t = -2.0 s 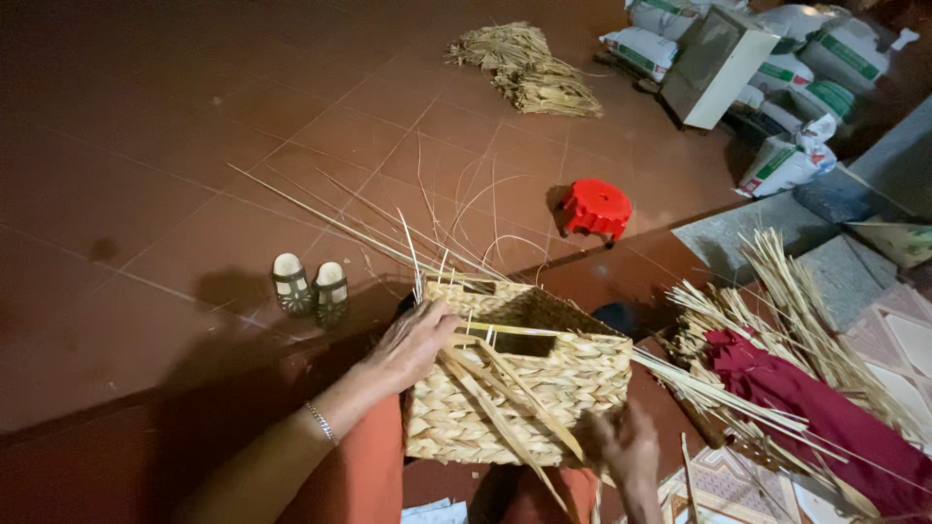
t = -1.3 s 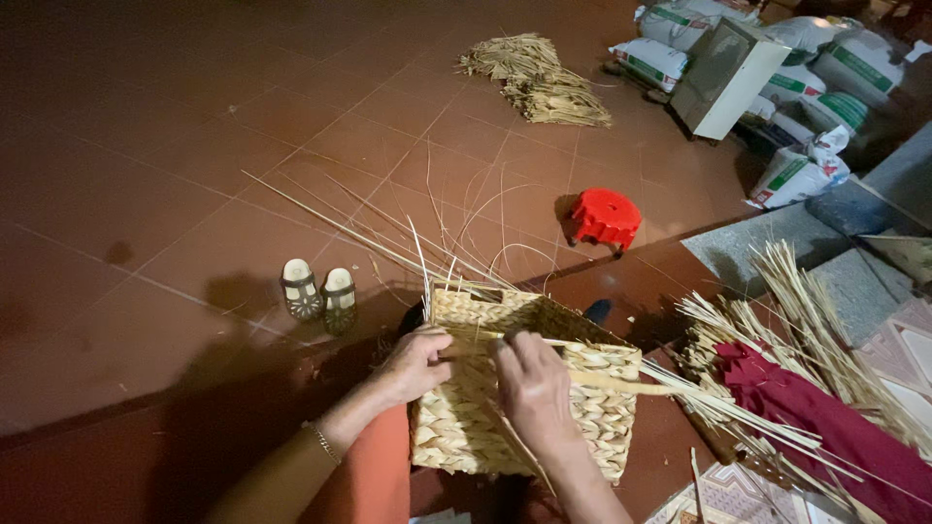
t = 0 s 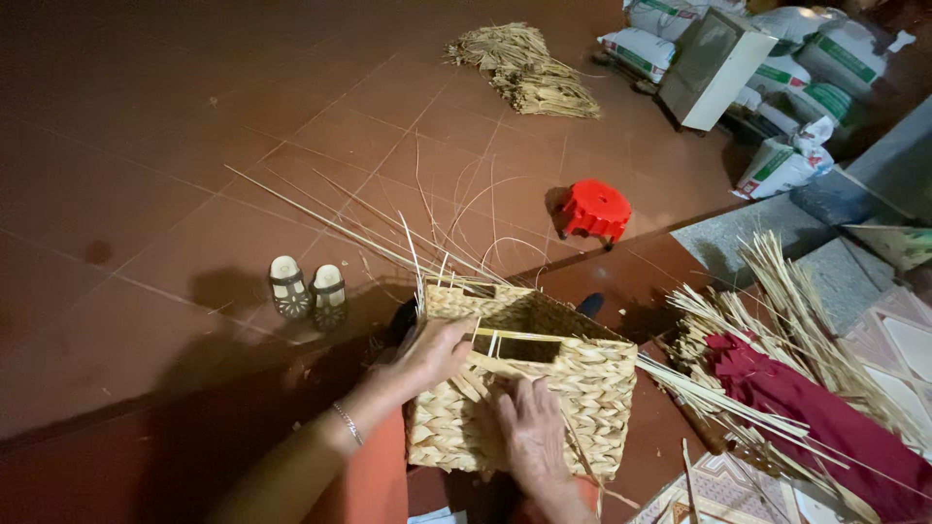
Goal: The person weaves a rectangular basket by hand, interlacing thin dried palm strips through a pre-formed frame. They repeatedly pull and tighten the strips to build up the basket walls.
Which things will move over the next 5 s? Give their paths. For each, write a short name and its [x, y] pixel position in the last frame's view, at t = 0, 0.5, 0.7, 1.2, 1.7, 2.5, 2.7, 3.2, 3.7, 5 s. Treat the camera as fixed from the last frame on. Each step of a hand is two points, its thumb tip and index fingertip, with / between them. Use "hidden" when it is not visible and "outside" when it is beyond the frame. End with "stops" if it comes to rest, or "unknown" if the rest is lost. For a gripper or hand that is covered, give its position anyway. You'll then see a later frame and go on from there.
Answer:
long dried palm strip: [473, 387] [500, 409] [512, 419] [489, 388] [494, 386] [506, 313] [495, 313] [492, 402] [470, 333] [543, 349]
long dried palm strip: [574, 441] [607, 416] [615, 410] [627, 420] [610, 410] [630, 425] stops
left hand: [456, 341]/[474, 321] [456, 387]/[481, 352] [474, 377]/[465, 355] [454, 355]/[460, 350] [459, 340]/[484, 317] [471, 354]/[481, 339] [475, 356]/[473, 344] [468, 368]/[484, 363] [449, 299]/[450, 296] [511, 368]/[502, 364]
right hand: [499, 401]/[503, 388] [504, 391]/[491, 368] [506, 342]/[508, 356] [485, 352]/[513, 355] [514, 412]/[526, 396] [497, 393]/[501, 370] [475, 393]/[485, 360] [475, 388]/[484, 366] [478, 396]/[483, 375] [496, 400]/[497, 392]

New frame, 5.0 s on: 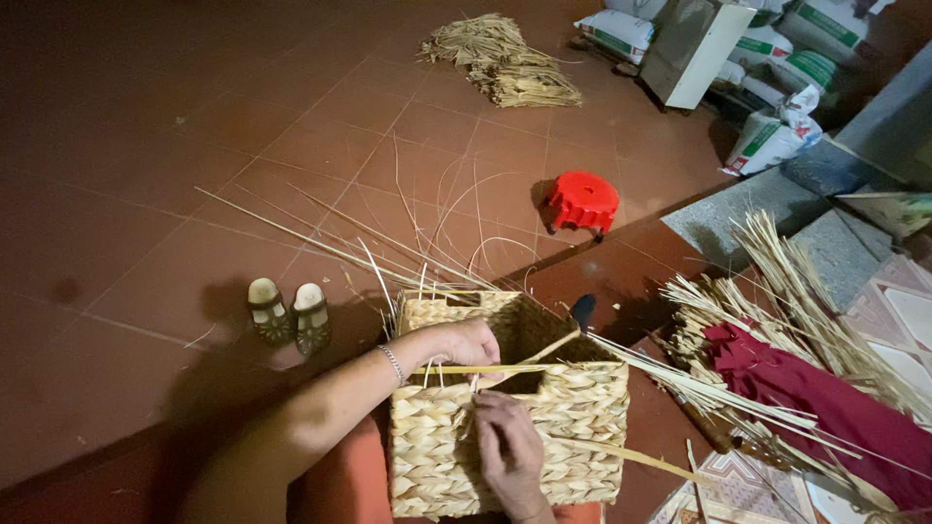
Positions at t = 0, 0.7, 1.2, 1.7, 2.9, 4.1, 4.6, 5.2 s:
long dried palm strip: [532, 358] [503, 387] [501, 393] hidden [302, 365] [281, 404] [336, 365] [339, 415]
long dried palm strip: [619, 451] [645, 465] [648, 471] [627, 487] outside [601, 465] [590, 459] [572, 446]
left hand: [501, 379]/[491, 375] [476, 385]/[482, 367] [484, 367]/[461, 366] [460, 413]/[483, 384] [432, 366]/[446, 371] [434, 387]/[449, 390] [417, 331]/[431, 328] [501, 376]/[514, 373]
right hand: [483, 420]/[483, 412] [525, 397]/[538, 394] [529, 388]/[546, 391] [511, 443]/[518, 456] [438, 453]/[439, 435] [500, 375]/[518, 387] [503, 393]/[492, 370] [466, 412]/[485, 380]

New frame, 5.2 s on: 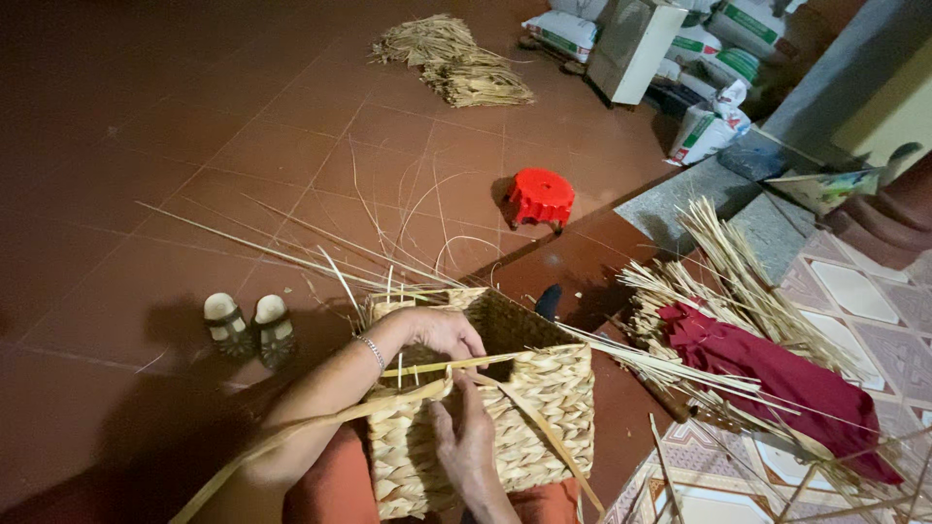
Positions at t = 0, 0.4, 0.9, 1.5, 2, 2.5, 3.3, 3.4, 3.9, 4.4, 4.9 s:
long dried palm strip: [313, 422] [310, 432] [305, 433] [312, 428] [305, 427] [327, 441] [325, 436] [315, 435] [362, 455] [322, 450] [306, 439]
long dried palm strip: [542, 425] [525, 421] [484, 336] [422, 360] [427, 371] [429, 371] [417, 366] [415, 365] [316, 399] [350, 416] [327, 424]
left hand: [472, 369]/[484, 365] [447, 355]/[465, 360] [435, 313]/[437, 313] [434, 350]/[424, 355] [421, 364]/[420, 362] [413, 384]/[429, 361] [424, 364]/[407, 367] [405, 350]/[383, 352] [288, 495]/[284, 493] [285, 466]/[297, 431] [403, 373]/[411, 350]
right hand: [441, 406]/[456, 374] [437, 416]/[454, 378] [446, 403]/[459, 375] [453, 380]/[446, 384] [452, 373]/[447, 381] [453, 371]/[459, 354] [451, 372]/[450, 353] [451, 373]/[453, 355] [450, 367]/[457, 358] [463, 381]/[466, 374] [437, 383]/[440, 368]

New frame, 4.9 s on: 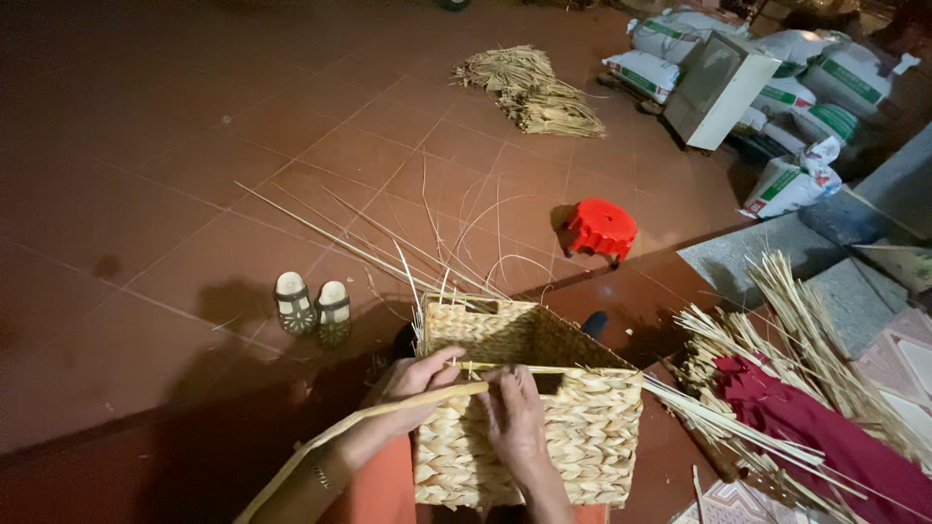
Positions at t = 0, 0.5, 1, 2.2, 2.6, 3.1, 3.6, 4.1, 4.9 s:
woven rectangular basket: [526, 405] [526, 405] [525, 405] [526, 410] [512, 412] [472, 408] [476, 407] [483, 411] [531, 402]
long dried palm strip: [357, 418] [383, 404] [339, 381] [443, 369] [418, 369] [391, 366] [395, 361] [400, 367] [413, 360]
long dried palm strip: [372, 410] [349, 412] hidden [425, 397] [402, 401] [372, 404] [382, 394] [383, 401] [417, 397]
left hand: [453, 375]/[463, 355] [455, 399]/[456, 395] [442, 396]/[437, 373] [431, 362]/[422, 372] [419, 370]/[407, 373] [389, 366]/[376, 372] [393, 363]/[381, 367] [398, 363]/[384, 370] outside/[502, 492]
right hand: [485, 391]/[490, 377] [486, 386]/[489, 377] [478, 405]/[473, 389] [638, 497]/[645, 495] [586, 501]/[628, 490] outside outside outside outside

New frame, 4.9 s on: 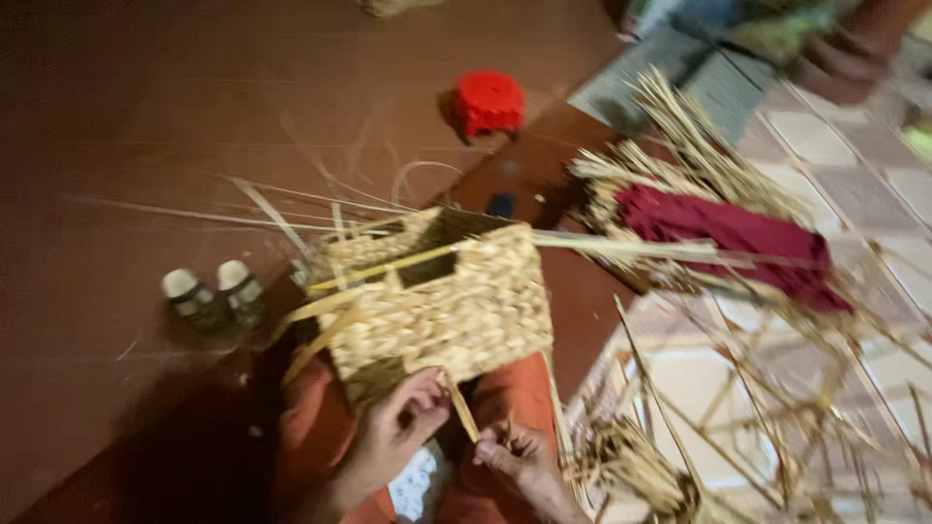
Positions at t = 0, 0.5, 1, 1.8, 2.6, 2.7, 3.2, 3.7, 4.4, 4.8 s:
long dried palm strip: [313, 309] [313, 309] [313, 309] [266, 323] [281, 322] [283, 322] [280, 319] [281, 319] [278, 316] [278, 340]
long dried palm strip: [320, 344] [320, 344] [320, 344] [360, 308] [249, 341] [269, 342] [352, 308] [363, 315] [267, 283] [265, 298]
narrow dried palm strip: [462, 408] [438, 377] [271, 402] [356, 290] [372, 290] [366, 305] [358, 313] [362, 322] [297, 252] [294, 261]
left hand: [438, 411]/[437, 382] [427, 381]/[439, 363] [123, 410]/[169, 367] [339, 292]/[339, 283] [362, 316]/[363, 303] [359, 339]/[353, 326] [365, 339]/[338, 314] [351, 336]/[343, 338] [360, 263]/[355, 255] [369, 307]/[372, 302]
right hand: [488, 445]/[484, 443] [442, 395]/[423, 389] [435, 365]/[422, 357] [393, 280]/[393, 270] [388, 269]/[392, 254] [386, 277]/[385, 254] [381, 288]/[361, 271] [384, 277]/[364, 271] [379, 277]/[390, 278] [370, 277]/[372, 267]

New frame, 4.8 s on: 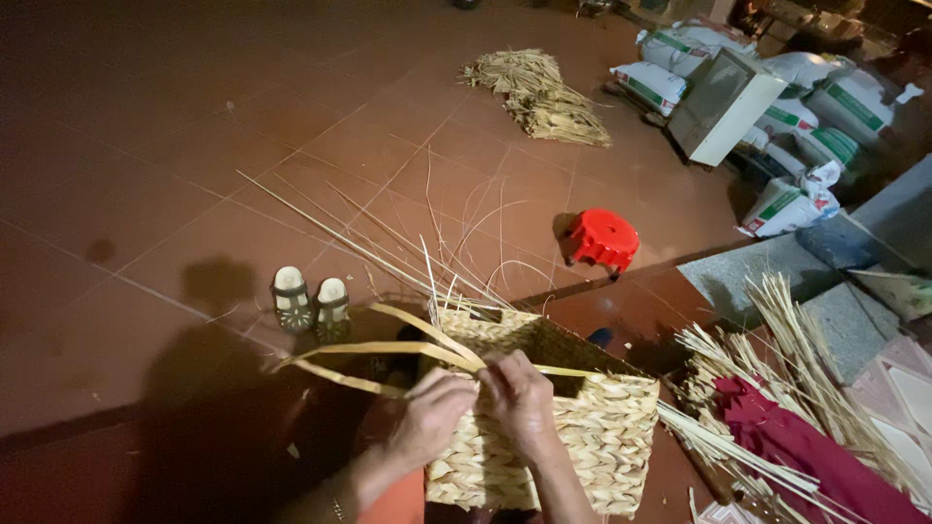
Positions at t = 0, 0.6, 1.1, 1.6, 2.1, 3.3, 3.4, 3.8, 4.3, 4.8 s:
long dried palm strip: [367, 386] [429, 394] [434, 395] [410, 377] [408, 379] [438, 385] [440, 385] [432, 382] [417, 366] [404, 352]
long dried palm strip: [386, 348] [327, 387] [322, 420] [429, 406] [376, 386] [432, 419] [431, 417] [437, 410] [460, 383] [407, 389]
narrow dried palm strip: [428, 329] [453, 364] [445, 375] [431, 376] [429, 377] [439, 432] [437, 432] [437, 426] [489, 388] hidden
left hand: [467, 399]/[472, 396] [435, 371]/[448, 353] [422, 390]/[427, 371] [410, 421]/[405, 413] [319, 386]/[324, 367] [436, 373]/[444, 364] [444, 363]/[446, 366] [451, 363]/[457, 363] [431, 336]/[426, 339] [358, 325]/[358, 331]
right hand: [485, 374]/[491, 366] [481, 371]/[495, 385] [478, 368]/[489, 361] [483, 398]/[467, 373] [461, 401]/[465, 388] [462, 420]/[462, 398] [459, 420]/[462, 396] [455, 414]/[467, 394] [492, 399]/[500, 399] [471, 385]/[491, 366]

